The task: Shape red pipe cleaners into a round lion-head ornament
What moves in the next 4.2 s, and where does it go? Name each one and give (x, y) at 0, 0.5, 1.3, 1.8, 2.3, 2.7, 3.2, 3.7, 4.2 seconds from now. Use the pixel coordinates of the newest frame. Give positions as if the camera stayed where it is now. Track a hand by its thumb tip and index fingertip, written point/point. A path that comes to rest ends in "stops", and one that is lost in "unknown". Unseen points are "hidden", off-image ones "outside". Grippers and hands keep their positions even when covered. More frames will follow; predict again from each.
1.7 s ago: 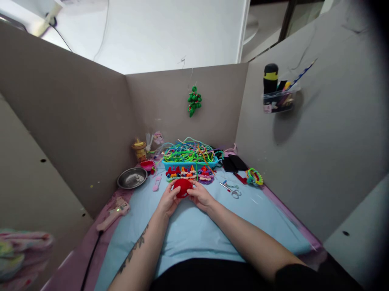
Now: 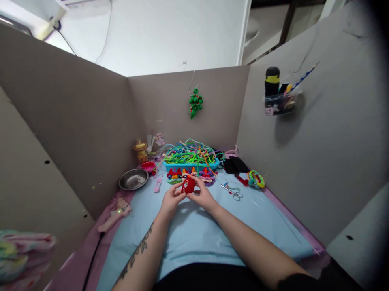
left hand: (187, 194)/(184, 183) (187, 192)/(186, 193) (180, 187)/(178, 181) (194, 204)/(188, 182) (189, 195)/(178, 179) (191, 199)/(182, 180) (187, 194)/(175, 178) (188, 195)/(179, 181) (188, 197)/(185, 184)
right hand: (188, 195)/(190, 178) (191, 197)/(186, 181) (191, 189)/(191, 190) (195, 186)/(194, 187) (191, 190)/(191, 191) (191, 189)/(193, 192) (191, 189)/(193, 190) (190, 191)/(189, 191) (191, 188)/(193, 193)

